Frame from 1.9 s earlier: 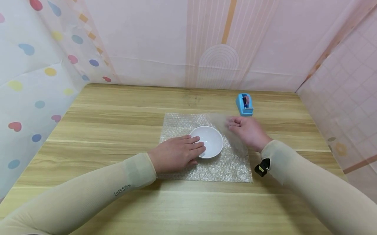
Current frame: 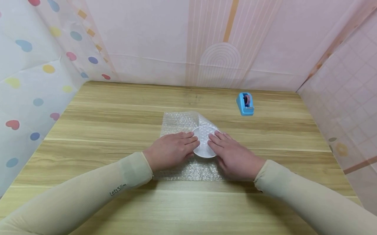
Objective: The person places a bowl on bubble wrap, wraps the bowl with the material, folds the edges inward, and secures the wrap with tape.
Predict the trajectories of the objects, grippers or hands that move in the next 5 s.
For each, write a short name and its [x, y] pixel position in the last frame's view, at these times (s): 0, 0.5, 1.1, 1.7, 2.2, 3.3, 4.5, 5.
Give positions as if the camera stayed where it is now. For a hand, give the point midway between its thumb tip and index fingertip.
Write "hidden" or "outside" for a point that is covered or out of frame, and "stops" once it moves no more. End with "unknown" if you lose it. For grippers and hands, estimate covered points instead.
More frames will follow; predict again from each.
left hand: [187, 148] [186, 139] [159, 117] [161, 119] [161, 121] [162, 113] [172, 116] [182, 126]

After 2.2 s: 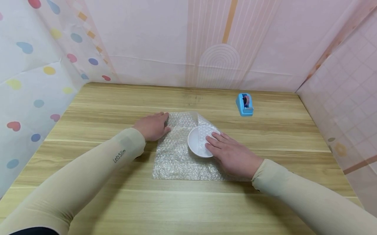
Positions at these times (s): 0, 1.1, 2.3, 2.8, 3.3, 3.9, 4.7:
left hand: [161, 121] [162, 114] [171, 116] [181, 127] [192, 134] [194, 148] [195, 149]

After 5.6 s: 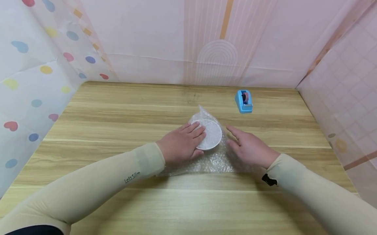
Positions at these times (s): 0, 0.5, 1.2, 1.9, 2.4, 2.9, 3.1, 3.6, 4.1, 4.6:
clear bubble wrap sheet: [205, 145] [205, 144] [205, 144] [205, 143] [204, 142] [200, 142] [200, 142] [198, 142] stops
right hand: [217, 133] [230, 150] [230, 148] [225, 146] [221, 135] [219, 134] [216, 138] [206, 144] [208, 139] [199, 134]

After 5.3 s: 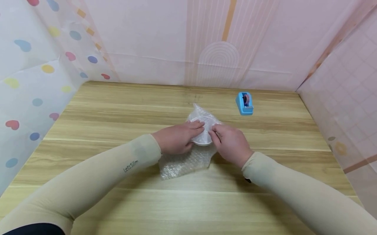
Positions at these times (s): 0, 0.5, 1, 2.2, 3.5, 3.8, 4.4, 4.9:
right hand: [201, 134] [198, 135] [198, 134] [203, 139] [199, 142] [196, 142] [194, 140] [198, 135]

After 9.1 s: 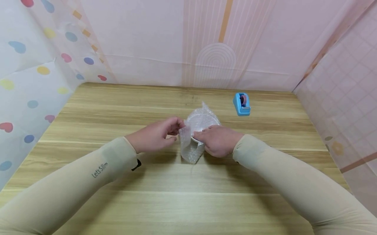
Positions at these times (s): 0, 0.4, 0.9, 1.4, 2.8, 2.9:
left hand: [172, 134] [177, 144] [182, 143] [185, 138] [190, 126] [190, 126]
right hand: [188, 138] [191, 140] [193, 138] [199, 133] [200, 129] [200, 129]

